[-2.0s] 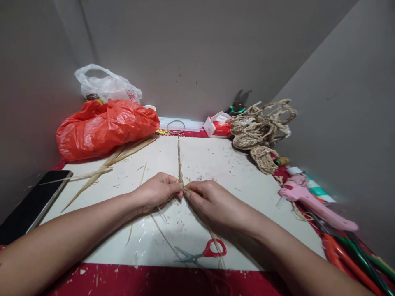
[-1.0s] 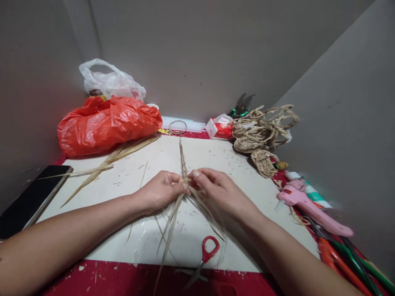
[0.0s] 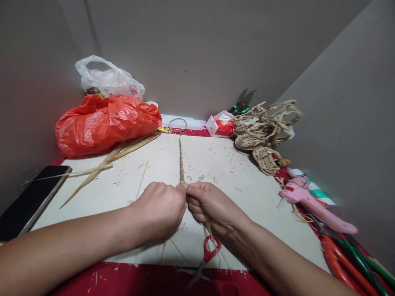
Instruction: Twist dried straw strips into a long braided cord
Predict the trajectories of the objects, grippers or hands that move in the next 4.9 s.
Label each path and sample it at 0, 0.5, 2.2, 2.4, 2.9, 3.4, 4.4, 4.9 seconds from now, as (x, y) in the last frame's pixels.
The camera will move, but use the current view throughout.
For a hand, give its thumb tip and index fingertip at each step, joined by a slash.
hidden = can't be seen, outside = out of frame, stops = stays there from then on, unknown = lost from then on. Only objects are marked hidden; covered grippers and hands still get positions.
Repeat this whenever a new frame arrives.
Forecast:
braided straw cord: (182, 169) (181, 159) (183, 170) (176, 181) (172, 179) (174, 177) (179, 180) (177, 180)
left hand: (179, 204)/(176, 204) (184, 183)/(178, 197) (191, 179)/(189, 187) (179, 185)/(182, 194) (172, 196)/(168, 198) (178, 203)/(174, 204) (159, 187)/(158, 196) (173, 195)/(175, 204)
right hand: (180, 186)/(198, 201) (185, 191)/(188, 197) (181, 212)/(177, 206) (167, 269)/(174, 271) (193, 166)/(190, 175) (171, 188)/(183, 201) (178, 194)/(182, 199) (178, 204)/(182, 209)

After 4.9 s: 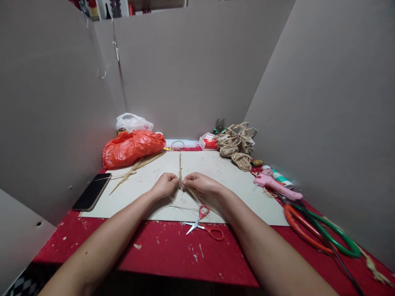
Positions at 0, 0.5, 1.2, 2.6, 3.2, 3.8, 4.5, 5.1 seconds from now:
thin dried straw strand: hidden hidden hidden (155, 182) (154, 187) (140, 189) stops
left hand: (179, 181)/(181, 187) (180, 182)/(179, 187) (180, 183)/(177, 186) (182, 194)/(182, 192) (158, 174)/(155, 175) (155, 172)/(152, 174) (127, 176)/(125, 176) (132, 170)/(134, 171)
right hand: (182, 184)/(185, 188) (186, 183)/(187, 189) (175, 198)/(180, 205) (178, 184)/(188, 187) (184, 178)/(190, 180) (183, 178)/(188, 181) stops

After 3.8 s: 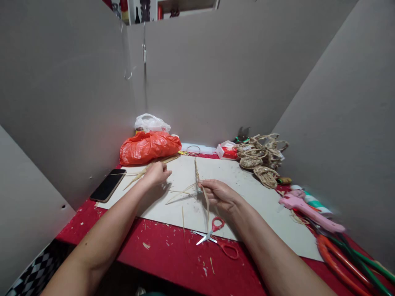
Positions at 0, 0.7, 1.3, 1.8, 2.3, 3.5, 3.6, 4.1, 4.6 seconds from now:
flat dried straw strip: (131, 175) (139, 172) (140, 172) (183, 183) (185, 192) hidden hidden hidden hidden
left hand: (168, 173)/(165, 175) (140, 173)/(139, 173) (147, 168)/(148, 169) (181, 183)/(183, 186) (196, 186)/(192, 185) (193, 185)/(195, 189) (193, 185)/(194, 189) (194, 185)/(195, 191) (195, 189)/(193, 191)
right hand: (198, 184)/(203, 187) (197, 184)/(201, 188) (197, 184)/(202, 188) (200, 182)/(205, 186) (198, 184)/(202, 188) (196, 182)/(200, 189) (196, 182)/(199, 190) (195, 185)/(199, 190) (198, 191)/(200, 197)

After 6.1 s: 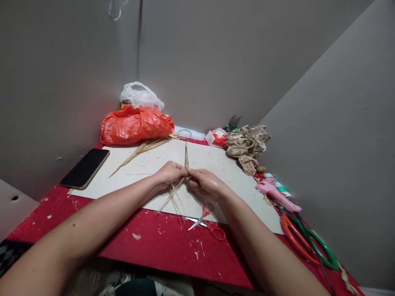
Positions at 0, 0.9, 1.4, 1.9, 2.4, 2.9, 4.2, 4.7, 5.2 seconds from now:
braided straw cord: (186, 160) (192, 162) (192, 162) (192, 162) (192, 164) (194, 164) (193, 164) (201, 162) (203, 162)
left hand: (189, 174)/(186, 178) (191, 180)/(193, 183) (190, 170)/(189, 178) (190, 175)/(188, 181) (193, 176)/(188, 179) (194, 175)/(191, 178) (198, 194)/(194, 199) (175, 189)/(174, 190) (170, 184)/(170, 181)
right hand: (186, 168)/(189, 180) (188, 175)/(197, 178) (190, 176)/(191, 178) (191, 179)/(193, 185) (197, 178)/(197, 186) (196, 195)/(204, 207) (191, 177)/(201, 181) (204, 171)/(210, 174) (207, 170)/(213, 173)

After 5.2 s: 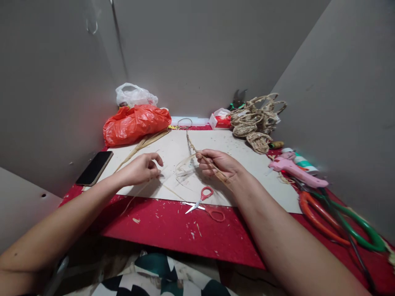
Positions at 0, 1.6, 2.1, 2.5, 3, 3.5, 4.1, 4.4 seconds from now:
braided straw cord: (192, 148) (184, 150) (188, 150) stops
thin dried straw strand: (133, 169) (133, 169) (154, 171) (161, 170) (155, 159) (167, 151) (183, 156) hidden
right hand: (198, 155)/(203, 157) (192, 159)/(198, 163) (192, 158)/(198, 162) (192, 159)/(197, 163) (192, 159)/(196, 162) (191, 159)/(196, 163) (191, 158)/(193, 163) (189, 159)/(193, 164)

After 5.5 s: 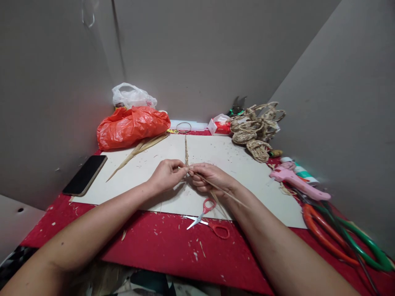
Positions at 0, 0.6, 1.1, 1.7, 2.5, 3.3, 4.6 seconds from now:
right hand: (188, 170)/(194, 175) (189, 172)/(192, 177) (184, 174)/(187, 181) (187, 178)/(189, 188) (175, 196)/(183, 206) (185, 170)/(193, 179) (184, 176)/(186, 178)

